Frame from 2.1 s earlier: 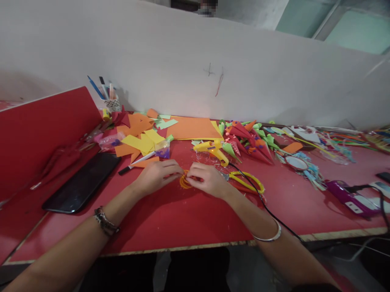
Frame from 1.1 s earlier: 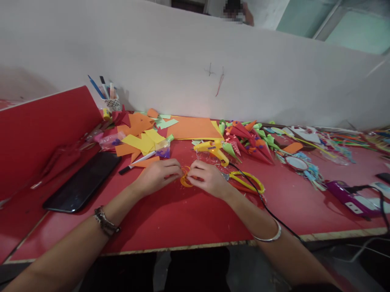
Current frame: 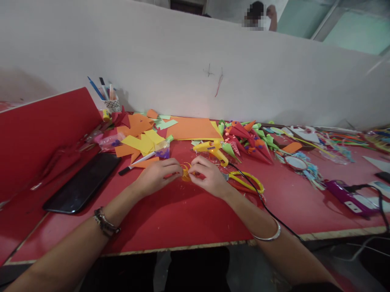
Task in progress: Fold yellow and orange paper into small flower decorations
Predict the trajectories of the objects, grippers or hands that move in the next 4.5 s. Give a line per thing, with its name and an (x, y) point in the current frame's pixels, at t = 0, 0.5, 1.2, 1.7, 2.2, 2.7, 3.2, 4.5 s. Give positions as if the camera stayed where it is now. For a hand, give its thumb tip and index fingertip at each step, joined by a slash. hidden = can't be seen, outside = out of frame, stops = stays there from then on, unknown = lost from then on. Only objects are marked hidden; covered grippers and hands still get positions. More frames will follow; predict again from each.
yellow folded paper flower: (185, 173) (186, 173) (185, 175) (182, 165) (182, 170) (182, 174) (186, 161) (179, 161)
left hand: (180, 174)/(180, 177) (180, 175)/(182, 177) (178, 171)/(179, 171) (176, 167)/(176, 168) (179, 170)/(180, 173) (179, 170)/(181, 170) (180, 177)/(178, 149) (174, 168)/(171, 153)
right hand: (191, 174)/(189, 177) (190, 175)/(188, 177) (191, 172)/(186, 171) (188, 174)/(190, 166) (191, 170)/(189, 171) (190, 169)/(190, 172) (199, 158)/(199, 160) (196, 164)/(195, 166)

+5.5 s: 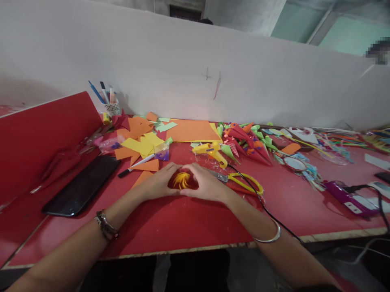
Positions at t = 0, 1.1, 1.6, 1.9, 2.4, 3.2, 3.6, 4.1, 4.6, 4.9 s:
yellow folded paper flower: (182, 179) (179, 172) (181, 173) (183, 172) (185, 174) (183, 173) (172, 161) (182, 179) stops
left hand: (182, 191)/(187, 171) (177, 176)/(186, 161) (176, 176)/(185, 161) (176, 175)/(187, 162) (177, 177)/(187, 163) (174, 175)/(181, 161) (168, 166)/(171, 153) (175, 180)/(180, 166) (174, 175)/(173, 174) (170, 169)/(172, 162)
right hand: (184, 190)/(182, 168) (190, 175)/(184, 167) (188, 176)/(184, 165) (187, 175)/(186, 161) (189, 169)/(186, 162) (194, 171)/(189, 162) (193, 171)/(188, 168) (180, 191)/(181, 162) (179, 196)/(176, 172) (180, 192)/(177, 173)

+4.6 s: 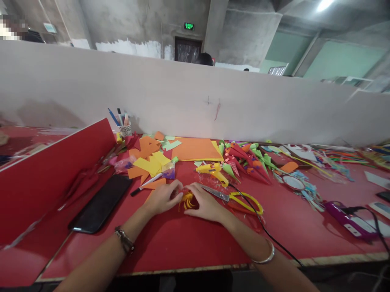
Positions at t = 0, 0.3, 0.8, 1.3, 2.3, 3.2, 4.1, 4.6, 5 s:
orange paper cone: (156, 184) (158, 184) (161, 184) (163, 176) (170, 184) (172, 188) (172, 187) (174, 187) (174, 184)
yellow hot glue gun: (212, 171) (212, 171) (212, 171) (212, 171) (213, 173) (202, 182) stops
left hand: (181, 194)/(181, 192) (178, 188)/(179, 181) (159, 191)/(160, 185) (167, 182)/(166, 177) (169, 188)/(167, 187) (168, 188)/(170, 188) (171, 192)/(171, 191) (173, 194)/(174, 193) (173, 191)/(173, 190)
right hand: (186, 214)/(183, 191) (187, 211)/(184, 192) (187, 214)/(184, 191) (225, 176)/(230, 178) (204, 184)/(211, 182) (205, 190)/(206, 191) (208, 187)/(206, 180) (207, 185)/(208, 180) (205, 185)/(209, 180)

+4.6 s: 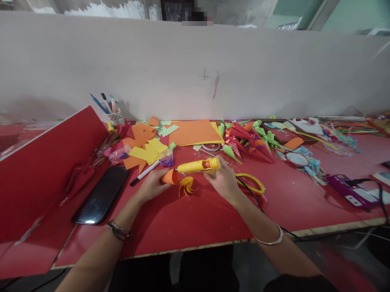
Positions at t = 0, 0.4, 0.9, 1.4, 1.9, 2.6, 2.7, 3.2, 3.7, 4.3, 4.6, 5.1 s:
orange paper cone: (170, 177) (170, 173) (170, 172) (170, 175) (170, 172) (168, 170) (168, 170) (168, 172) (169, 171) (170, 172) (168, 171) (163, 164)
yellow hot glue gun: (201, 166) (200, 166) (200, 167) (200, 167) (199, 166) (197, 168) (197, 168) (197, 168) (202, 166) (200, 166) (199, 167) (215, 152)
left hand: (171, 182)/(172, 180) (171, 178)/(171, 178) (168, 175)/(172, 171) (172, 181)/(172, 169) (169, 178)/(169, 170) (168, 175)/(166, 167) (167, 175)/(166, 167) (166, 174)/(171, 168) (167, 174)/(170, 169) (166, 173)/(168, 170) (164, 172)/(166, 169) (162, 169)/(161, 165)
right hand: (206, 170)/(207, 165) (204, 171)/(207, 165) (208, 171)/(207, 167) (208, 171)/(208, 166) (208, 171)/(207, 166) (207, 173)/(204, 166) (207, 173)/(204, 166) (202, 173)/(205, 166) (203, 171)/(207, 160) (207, 171)/(207, 166) (207, 172)/(206, 165) (216, 160)/(222, 150)

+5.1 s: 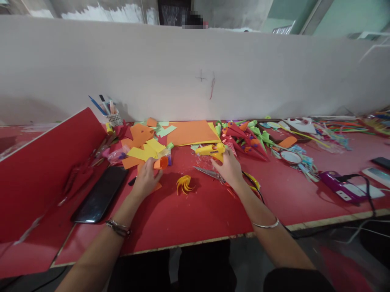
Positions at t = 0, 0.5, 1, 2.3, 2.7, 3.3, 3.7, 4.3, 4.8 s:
yellow folded paper flower: (184, 184) (184, 184) (184, 184) (177, 186) (177, 187) (178, 186) (180, 186) (182, 193) (181, 195)
orange paper cone: (161, 163) (159, 161) (160, 160) (166, 166) (171, 169) stops
left hand: (160, 168)/(160, 164) (161, 167)/(158, 163) (163, 169)/(159, 165) (173, 177)/(172, 177) (164, 175)/(164, 169) (174, 191)/(178, 183) (174, 190)/(178, 179) (183, 202)/(184, 184) (180, 209)/(178, 191)
right hand: (213, 159)/(218, 149) (215, 155)/(221, 145) (173, 193)/(180, 173) (182, 190)/(178, 179) (187, 187)/(179, 182) (185, 187)/(184, 187) (182, 191)/(184, 194) (189, 192)/(184, 197) (182, 201)/(188, 178)

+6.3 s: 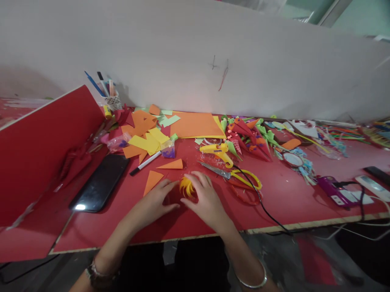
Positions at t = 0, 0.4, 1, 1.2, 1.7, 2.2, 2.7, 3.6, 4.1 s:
left hand: (179, 204)/(181, 184) (181, 196)/(186, 171) (184, 197)/(187, 190) (184, 199)/(189, 189) (183, 198)/(187, 192) (182, 197)/(187, 194) (183, 199)/(190, 189) (182, 197)/(189, 187) (181, 196)/(184, 189)
right hand: (186, 198)/(185, 176) (186, 199)/(191, 174) (184, 208)/(184, 179) (189, 202)/(184, 181) (189, 202)/(185, 184) (191, 201)/(184, 186) (190, 200)/(182, 183) (188, 198)/(182, 182) (187, 198)/(182, 185)

